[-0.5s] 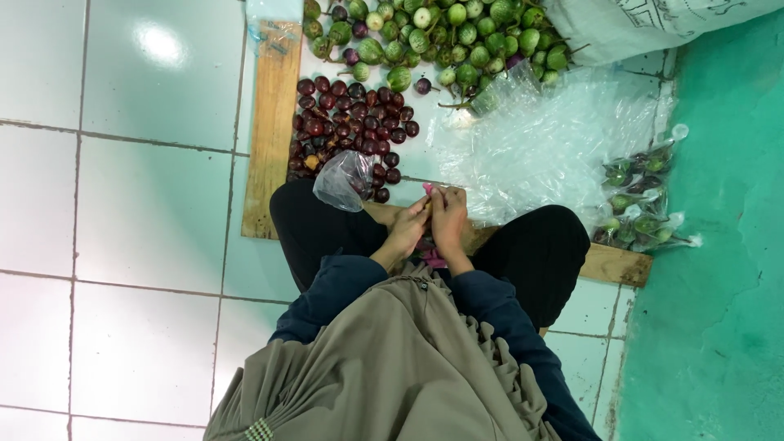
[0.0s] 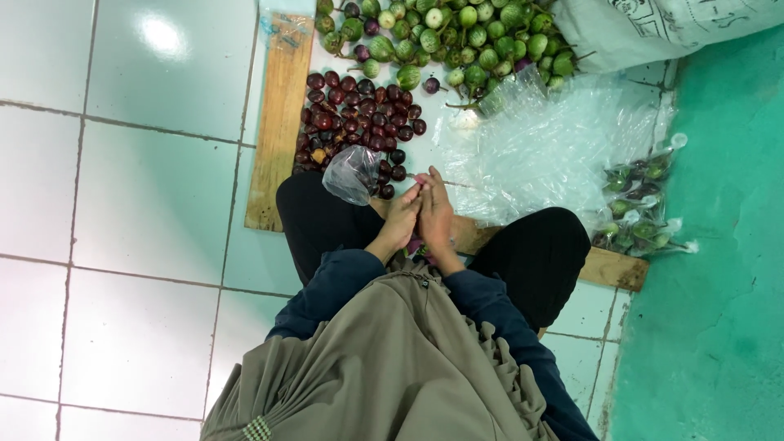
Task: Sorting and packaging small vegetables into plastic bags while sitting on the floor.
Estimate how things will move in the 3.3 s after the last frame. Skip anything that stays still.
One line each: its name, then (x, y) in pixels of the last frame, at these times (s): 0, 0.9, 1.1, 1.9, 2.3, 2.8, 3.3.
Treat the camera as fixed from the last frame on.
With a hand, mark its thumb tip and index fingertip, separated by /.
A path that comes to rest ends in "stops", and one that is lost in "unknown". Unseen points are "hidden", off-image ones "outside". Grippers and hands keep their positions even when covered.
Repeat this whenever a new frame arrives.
pink cloth: (421, 183) (433, 209) (419, 186) (403, 194) (430, 214) (434, 224) (434, 224)
small reddish-brown round vegetable: hidden (422, 196) (422, 200) (421, 216) (421, 224) (349, 202) (333, 192)
left hand: (428, 202)/(427, 187) (414, 196)/(421, 181) (416, 187)/(428, 186) (422, 184)/(430, 189) (427, 199)/(428, 200) (340, 204)/(347, 185) (324, 199)/(328, 180)
right hand: (426, 184)/(422, 170) (442, 180)/(441, 166) (435, 187)/(435, 171) (407, 197)/(404, 179) (440, 184)/(433, 170) (376, 185)/(373, 170) (354, 180)/(353, 176)

